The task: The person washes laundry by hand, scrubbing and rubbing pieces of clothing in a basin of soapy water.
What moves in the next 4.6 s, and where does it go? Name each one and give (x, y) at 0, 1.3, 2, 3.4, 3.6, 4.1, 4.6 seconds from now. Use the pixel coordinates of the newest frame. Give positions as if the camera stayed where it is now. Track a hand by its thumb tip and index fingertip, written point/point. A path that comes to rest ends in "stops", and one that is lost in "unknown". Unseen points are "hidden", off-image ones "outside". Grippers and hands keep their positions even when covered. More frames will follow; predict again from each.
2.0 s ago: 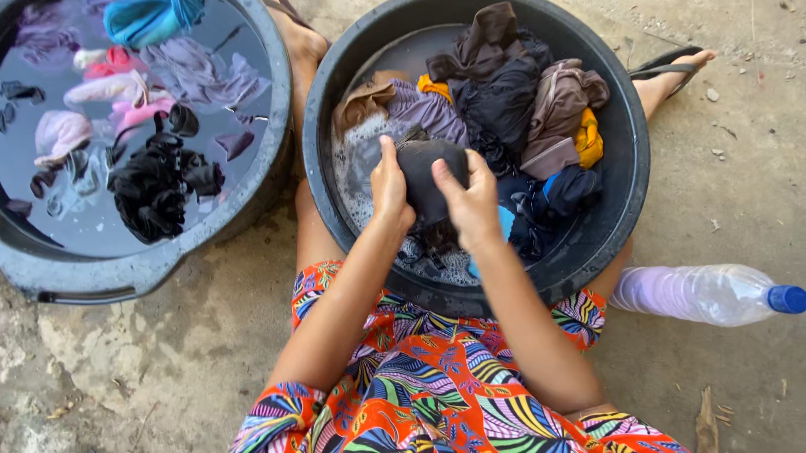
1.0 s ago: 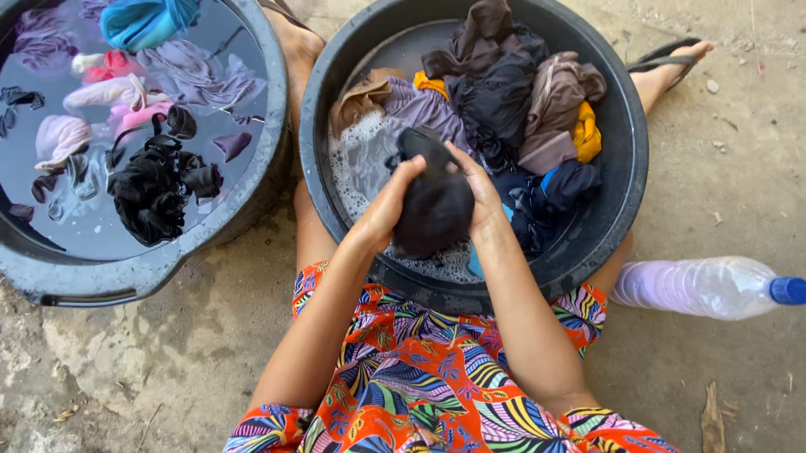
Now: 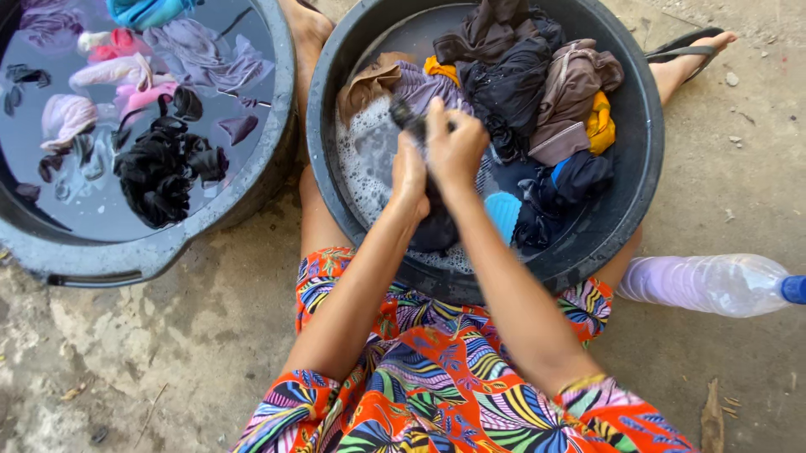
black padded garment: (428, 182) (423, 189) (410, 157) (429, 192) (449, 179) (432, 181) (436, 183)
left hand: (400, 133)/(432, 146) (403, 179)/(393, 178) (401, 113)/(422, 135) (423, 135)/(445, 151) (427, 128)/(453, 143) (425, 113)/(444, 139) (423, 127)/(440, 140)
right hand: (424, 106)/(430, 139) (400, 152)/(401, 146) (384, 169)/(398, 160) (452, 126)/(446, 154) (478, 105)/(468, 135) (460, 99)/(449, 139) (447, 114)/(445, 142)

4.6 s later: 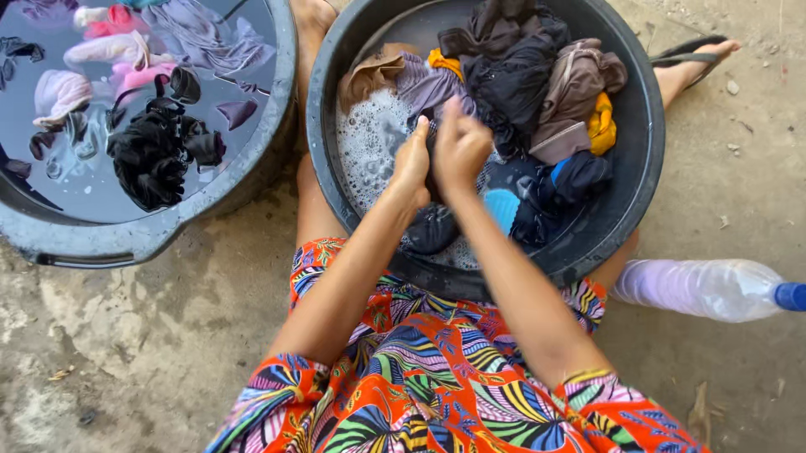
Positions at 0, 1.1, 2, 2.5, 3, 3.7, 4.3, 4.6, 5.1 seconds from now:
black padded garment: (432, 176) (430, 158) (399, 164) (406, 138) (427, 165) (408, 148) (394, 147) (433, 134) (422, 151)
left hand: (421, 120)/(438, 133) (396, 135)/(408, 124) (443, 174)/(418, 182) (378, 92)/(411, 106) (409, 128)/(418, 144) (395, 164)/(376, 157) (388, 106)/(387, 89) (402, 107)/(435, 122) (431, 163)/(426, 169)
right hand: (445, 107)/(443, 135) (444, 152)/(456, 143) (426, 139)/(415, 144) (417, 126)/(408, 141) (429, 94)/(431, 129) (397, 201)/(400, 172) (379, 174)/(398, 167) (483, 88)/(460, 77) (467, 158)/(468, 124)

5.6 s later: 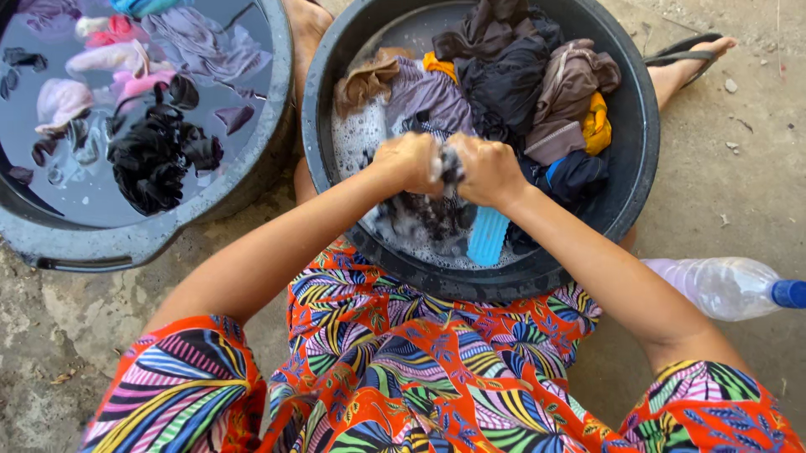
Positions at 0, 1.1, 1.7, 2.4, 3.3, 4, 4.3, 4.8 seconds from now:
black padded garment: (446, 174) (421, 85) (460, 132) (135, 97) (113, 109) stops
dusty pink garment: hidden hidden hidden hidden hidden (432, 193) (443, 191) (445, 210)
left hand: (429, 186)/(421, 171) (453, 75)/(425, 48) (460, 153)/(446, 132) (90, 81)/(146, 65) (400, 189)/(384, 172) (418, 210)/(400, 187) (438, 196)/(422, 181) (445, 197)/(434, 182)
right hand: (450, 169)/(446, 145) (441, 137)/(391, 125) (452, 126)/(434, 118) (167, 78)/(155, 27) (420, 231)/(420, 221) (450, 174)/(446, 166) (476, 152)/(475, 141) (462, 180)/(464, 171)

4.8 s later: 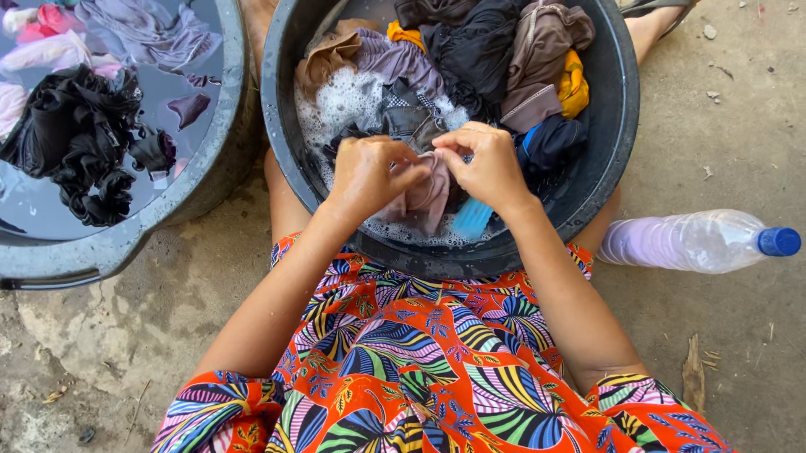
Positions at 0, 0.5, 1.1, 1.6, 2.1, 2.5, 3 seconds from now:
left hand: (424, 176)/(412, 162) (417, 182)/(412, 161) (418, 186)/(415, 159) (412, 172)/(399, 133) (414, 177)/(397, 181) (412, 181)/(402, 157) (406, 145)/(394, 116)
right hand: (440, 157)/(441, 148) (439, 178)/(434, 154) (451, 178)/(452, 153) (466, 168)/(469, 135) (443, 195)/(447, 200) (458, 188)/(457, 171) unknown

